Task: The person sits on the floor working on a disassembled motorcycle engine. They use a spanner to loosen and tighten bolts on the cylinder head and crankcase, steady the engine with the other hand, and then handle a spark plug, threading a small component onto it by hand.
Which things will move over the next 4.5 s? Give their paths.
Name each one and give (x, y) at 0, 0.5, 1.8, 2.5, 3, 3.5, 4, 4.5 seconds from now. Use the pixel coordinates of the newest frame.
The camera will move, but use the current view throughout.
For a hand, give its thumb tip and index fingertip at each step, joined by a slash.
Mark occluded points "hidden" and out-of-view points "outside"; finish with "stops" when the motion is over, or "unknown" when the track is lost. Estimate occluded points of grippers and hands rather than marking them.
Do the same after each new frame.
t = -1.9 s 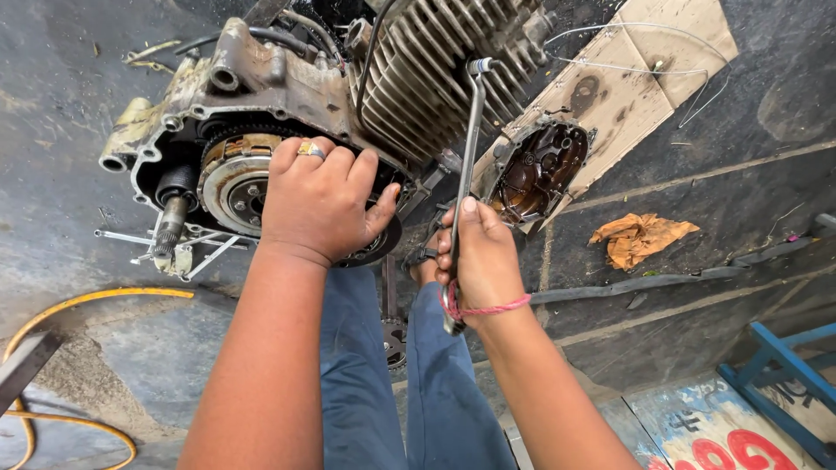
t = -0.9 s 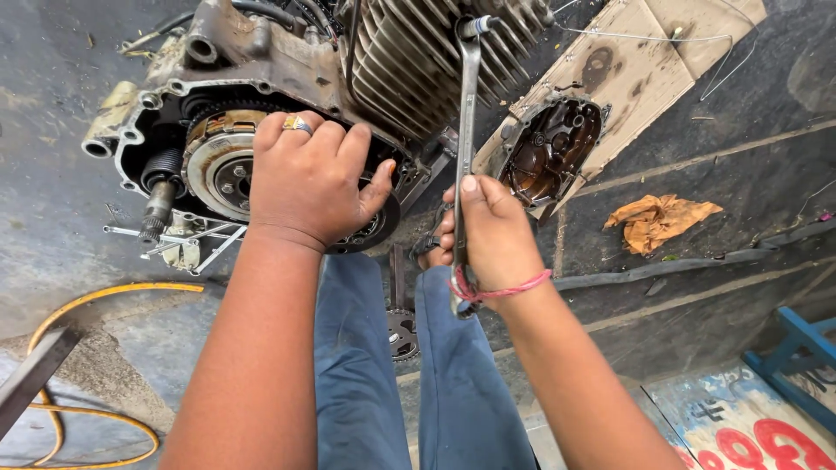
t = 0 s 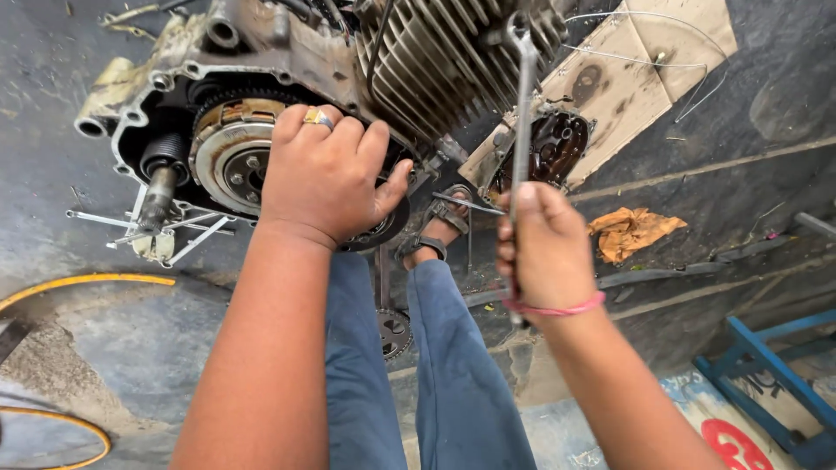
silver ring spanner: (521, 170) (540, 224) hidden hidden hidden hidden (480, 188) (480, 188)
spark plug: (512, 31) (512, 31) (507, 80) (494, 75) (491, 67) stops
left hand: (403, 163)/(377, 129) (407, 163)/(382, 130) (413, 197)/(388, 159) (412, 188)/(384, 150) stops
right hand: (521, 190)/(503, 207) (527, 241)/(526, 254) (516, 87)/(527, 84) (511, 76)/(532, 80) (527, 84)/(514, 61) (504, 79)/(520, 72) (504, 73)/(521, 73) (505, 73)/(537, 74)

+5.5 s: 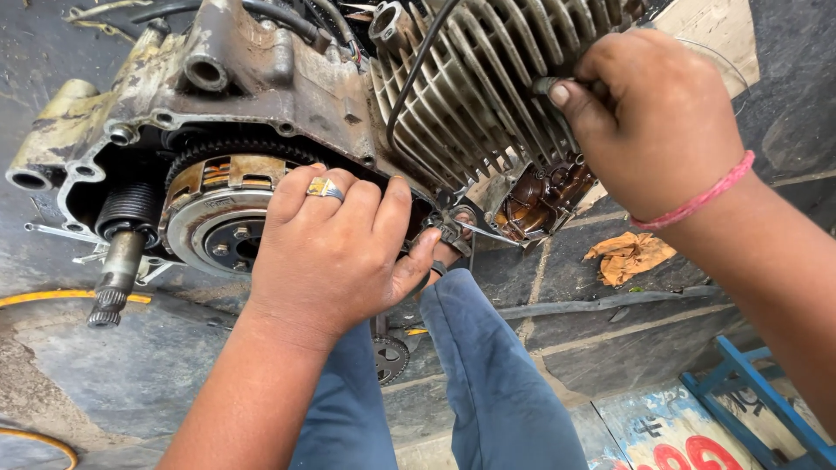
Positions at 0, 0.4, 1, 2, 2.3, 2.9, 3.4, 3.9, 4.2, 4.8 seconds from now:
spark plug: (547, 87) (549, 90) (523, 120) (565, 164) (565, 182) (539, 144) (595, 155) (572, 131) (575, 147) (595, 190)
left hand: (428, 231)/(392, 182) (423, 234)/(390, 184) (422, 282)/(389, 226) (455, 335)/(434, 270) (391, 275)/(381, 209) (441, 344)/(423, 282) (466, 383)/(439, 324) (463, 378)/(435, 311) (461, 376)/(432, 314) (461, 358)/(462, 299)
right hand: (554, 91)/(590, 86) (546, 106)/(594, 104) (536, 140)/(557, 107) (574, 169)/(605, 146) (588, 177)/(601, 165) (541, 151)/(579, 130) (616, 168)/(615, 138) (583, 130)/(595, 124) (594, 140)/(630, 132) (595, 200)/(629, 164)

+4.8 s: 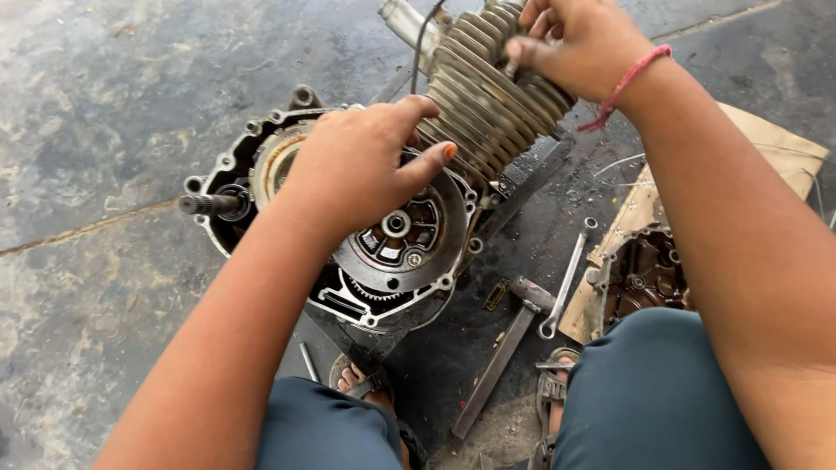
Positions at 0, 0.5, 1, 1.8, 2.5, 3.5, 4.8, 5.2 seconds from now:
spark plug: (513, 63) (521, 51) (516, 58) (508, 59) (519, 49) (518, 51) hidden (531, 47)
left hand: (450, 152)/(432, 109) (448, 152)/(425, 121) (447, 150)/(422, 120) (443, 150)/(416, 125) (445, 145)/(418, 107) (445, 140)/(427, 94) (450, 135)/(435, 90) (454, 141)/(438, 91)
right hand: (509, 59)/(520, 40) (531, 46)/(543, 47) (519, 65)/(520, 51) (509, 45)/(536, 40) (517, 48)/(523, 50) (513, 38)/(542, 33) unknown

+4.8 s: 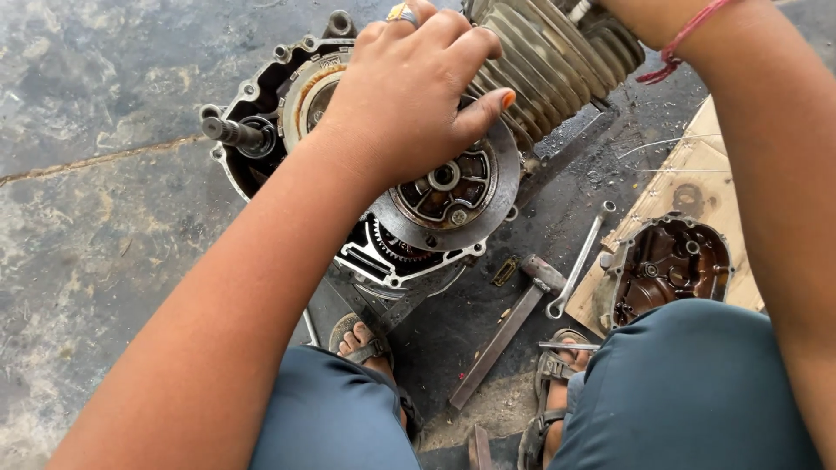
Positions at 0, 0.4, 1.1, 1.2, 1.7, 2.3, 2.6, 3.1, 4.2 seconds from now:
spark plug: hidden (579, 12) (574, 19) (573, 22) (579, 18) (576, 24) (583, 12) (590, 24) (729, 67)
left hand: (497, 90)/(485, 38) (501, 97)/(489, 40) (501, 111)/(496, 31) (502, 109)/(497, 31) (503, 112)/(502, 29) (504, 113)/(505, 35) (502, 114)/(503, 37) (504, 113)/(505, 36) (573, 154)/(559, 106)

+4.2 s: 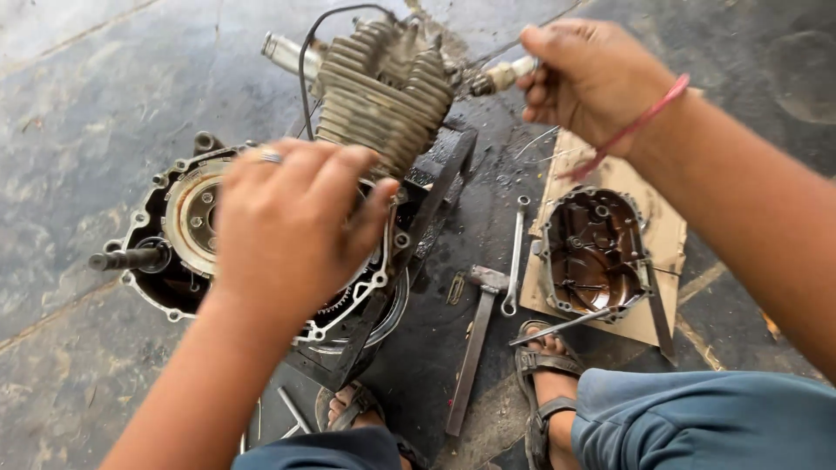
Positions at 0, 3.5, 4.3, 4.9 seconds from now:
spark plug: (504, 76) hidden (750, 371) (733, 291)
long thin metal wire: (549, 134) (734, 332) outside outside
right hand: (531, 32)/(536, 53) outside outside outside

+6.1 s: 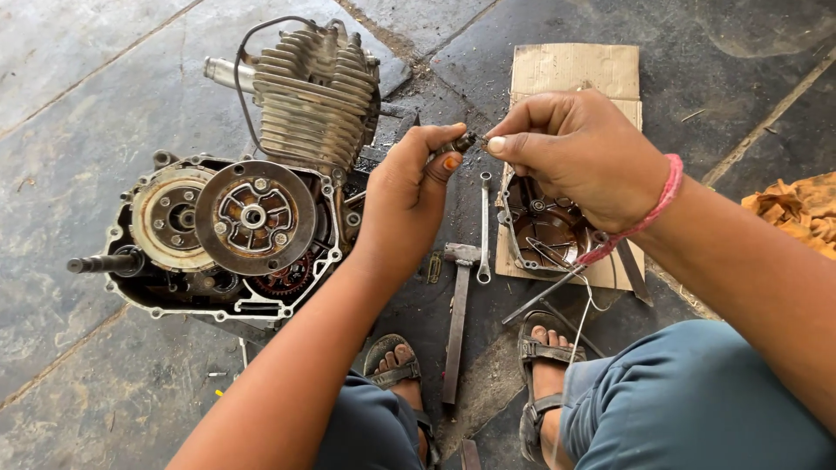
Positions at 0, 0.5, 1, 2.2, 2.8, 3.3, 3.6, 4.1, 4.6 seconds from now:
spark plug: (456, 146) (462, 168) (456, 151) (447, 161) (443, 158) (452, 170) (451, 152) (450, 158) (443, 150)
long thin metal wire: (587, 294) (566, 286) (526, 289) (538, 277) (533, 273) (564, 298) (585, 304) (546, 288) (570, 250)
left hand: (458, 154)/(459, 130) (456, 177)/(464, 168) (444, 153)/(456, 154) (460, 176)/(459, 151) (459, 173)/(449, 143) (449, 184)/(457, 146) (444, 156)/(460, 160) (460, 170)/(442, 148) (420, 143)/(453, 156)
right hand: (497, 146)/(492, 150) (492, 162)/(492, 153) (484, 143)/(482, 147) (495, 164)/(491, 149) (505, 158)/(494, 163) (509, 165)/(509, 154) (504, 153)/(488, 130) (484, 155)/(489, 157) (543, 93)/(531, 84)

